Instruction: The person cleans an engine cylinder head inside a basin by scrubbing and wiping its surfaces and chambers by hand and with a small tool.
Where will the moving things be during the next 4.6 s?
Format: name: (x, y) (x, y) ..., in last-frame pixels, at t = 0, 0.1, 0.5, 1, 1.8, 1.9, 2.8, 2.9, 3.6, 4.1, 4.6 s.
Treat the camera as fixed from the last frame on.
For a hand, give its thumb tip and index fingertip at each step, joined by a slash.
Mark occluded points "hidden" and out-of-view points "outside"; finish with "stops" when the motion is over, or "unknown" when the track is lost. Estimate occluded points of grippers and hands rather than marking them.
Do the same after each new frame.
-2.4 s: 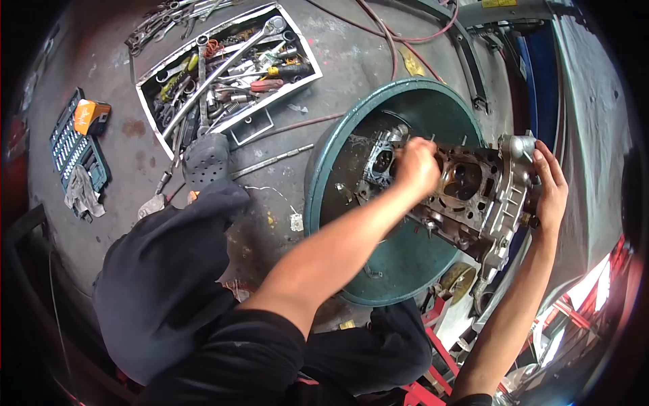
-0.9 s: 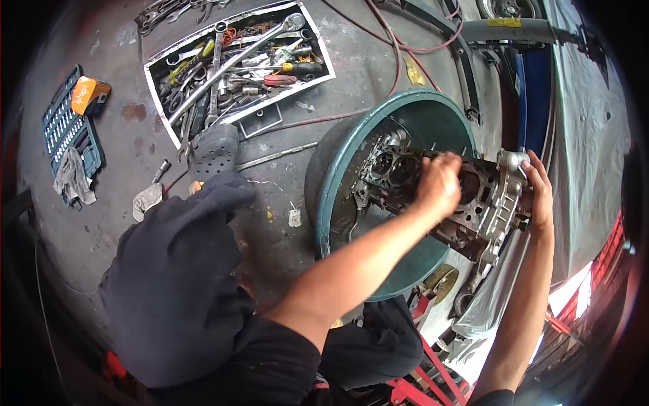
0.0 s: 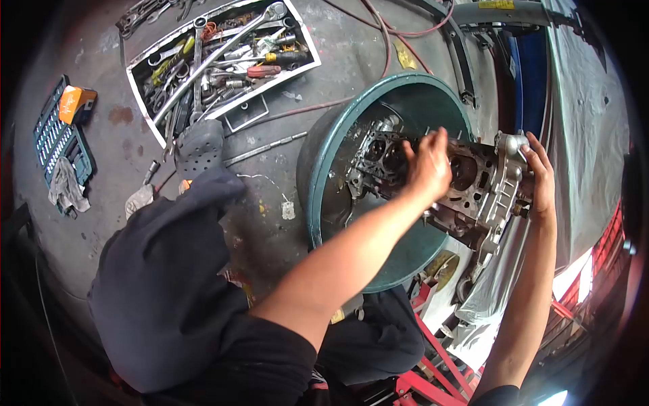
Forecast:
left hand: (442, 159)/(439, 133) (437, 156)/(435, 131) (434, 167)/(442, 145) (448, 165)/(449, 139) (470, 156)/(472, 137) (461, 162)/(467, 140) (464, 167)/(471, 147) (477, 180)/(487, 161) (468, 174)/(480, 154) (468, 174)/(483, 156) (474, 185)/(488, 165)

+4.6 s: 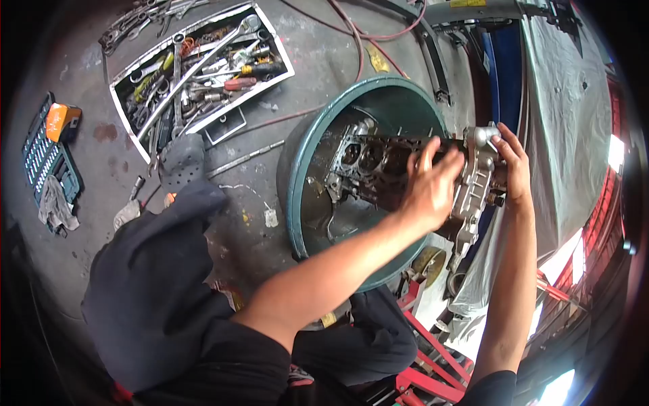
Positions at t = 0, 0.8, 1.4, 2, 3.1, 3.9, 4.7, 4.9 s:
small gray piece of sandpaper: (449, 148) (413, 134) (430, 193) (410, 147) (450, 147) stops
left hand: (446, 179)/(458, 159) (395, 132)/(400, 122) (439, 183)/(438, 175) (406, 158)/(408, 145) (454, 162)/(448, 149) (450, 169)/(452, 155) (455, 176)/(458, 156) (460, 180)/(462, 157)
right hand: (497, 136)/(497, 123) (498, 143)/(511, 130) (447, 187)/(446, 200) (511, 130)/(505, 139) (497, 125)/(498, 127) stops

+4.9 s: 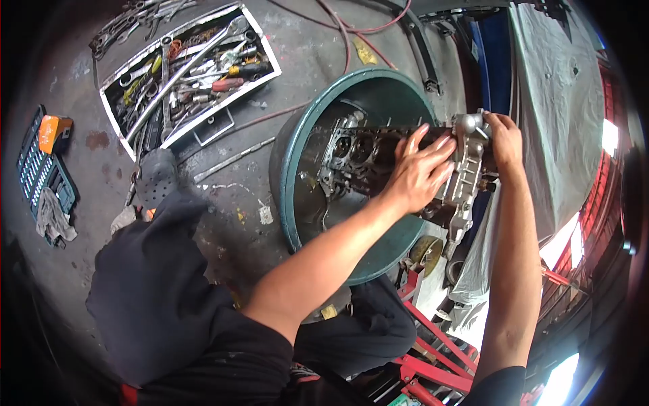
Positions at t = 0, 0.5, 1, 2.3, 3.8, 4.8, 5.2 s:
small gray piece of sandpaper: (439, 136) (435, 131) (385, 131) (447, 133) hidden hidden (378, 109)
left hand: (450, 167)/(451, 144) (438, 154)/(440, 138) (373, 106)/(380, 115) (445, 141)/(438, 135) (417, 134)/(413, 144) (410, 137)/(409, 144) (380, 117)/(380, 122)

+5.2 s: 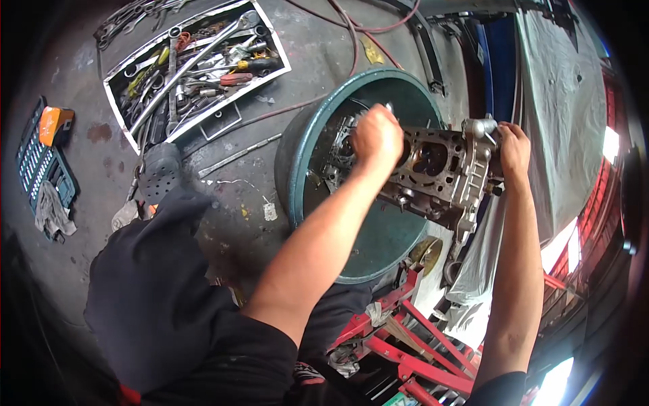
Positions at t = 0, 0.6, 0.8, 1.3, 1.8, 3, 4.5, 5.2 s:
small gray piece of sandpaper: (389, 110) (391, 111) (391, 112) (392, 113) hidden hidden (434, 133) (430, 128)
left hand: (391, 118)/(391, 122) (433, 144)/(431, 149) (454, 156)/(451, 161) (392, 121)/(389, 127) (333, 148)/(330, 141) (430, 148)/(431, 129) (439, 163)/(442, 139) (428, 142)/(423, 131)

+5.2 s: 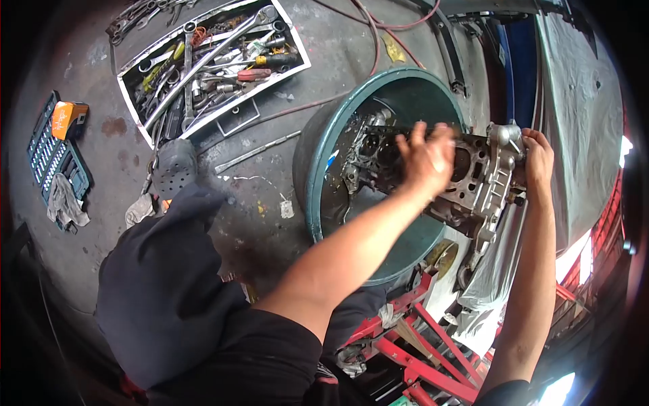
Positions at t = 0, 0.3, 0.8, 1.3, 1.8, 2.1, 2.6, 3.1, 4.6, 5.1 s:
small gray piece of sandpaper: (452, 131) (448, 129) (455, 130) (446, 131) (437, 133) (431, 142) (434, 137) (436, 132) hidden (423, 128)
left hand: (450, 146)/(445, 134) (447, 140)/(443, 132) (455, 143)/(451, 134) (465, 156)/(461, 142) (445, 149)/(441, 135) (440, 159)/(424, 130) (448, 148)/(444, 142) (439, 148)/(436, 131) (428, 148)/(427, 141) (422, 146)/(422, 137)

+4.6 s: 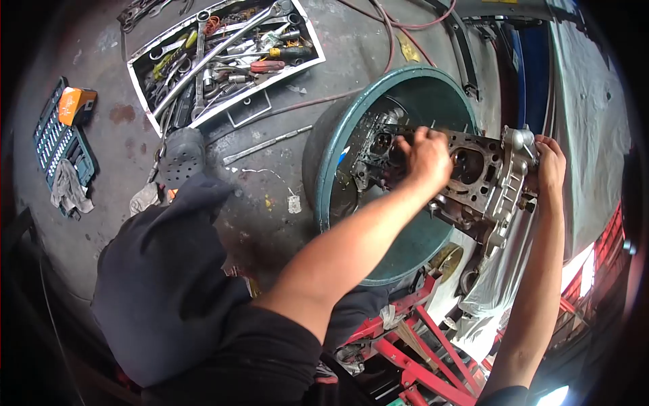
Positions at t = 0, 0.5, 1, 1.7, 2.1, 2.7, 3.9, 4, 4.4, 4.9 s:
small gray piece of sandpaper: hidden (436, 129) (452, 131) (477, 134) (461, 131) hidden hidden hidden (414, 80) hidden
left hand: (441, 149)/(441, 142) (435, 147)/(435, 138) (425, 143)/(430, 131) (467, 154)/(480, 139) (448, 146)/(458, 132) (392, 139)/(390, 126) (391, 91)/(399, 73) (391, 91)/(400, 72) (398, 96)/(411, 78) (339, 148)/(334, 147)
right hand: (540, 141)/(535, 136) (540, 142)/(535, 138) (540, 143)/(536, 138) (540, 143)/(534, 139) (541, 142)/(536, 139) (534, 130)/(546, 119) (348, 154)/(362, 135) (335, 158)/(348, 145) (324, 168)/(323, 171) (382, 239)/(389, 226)

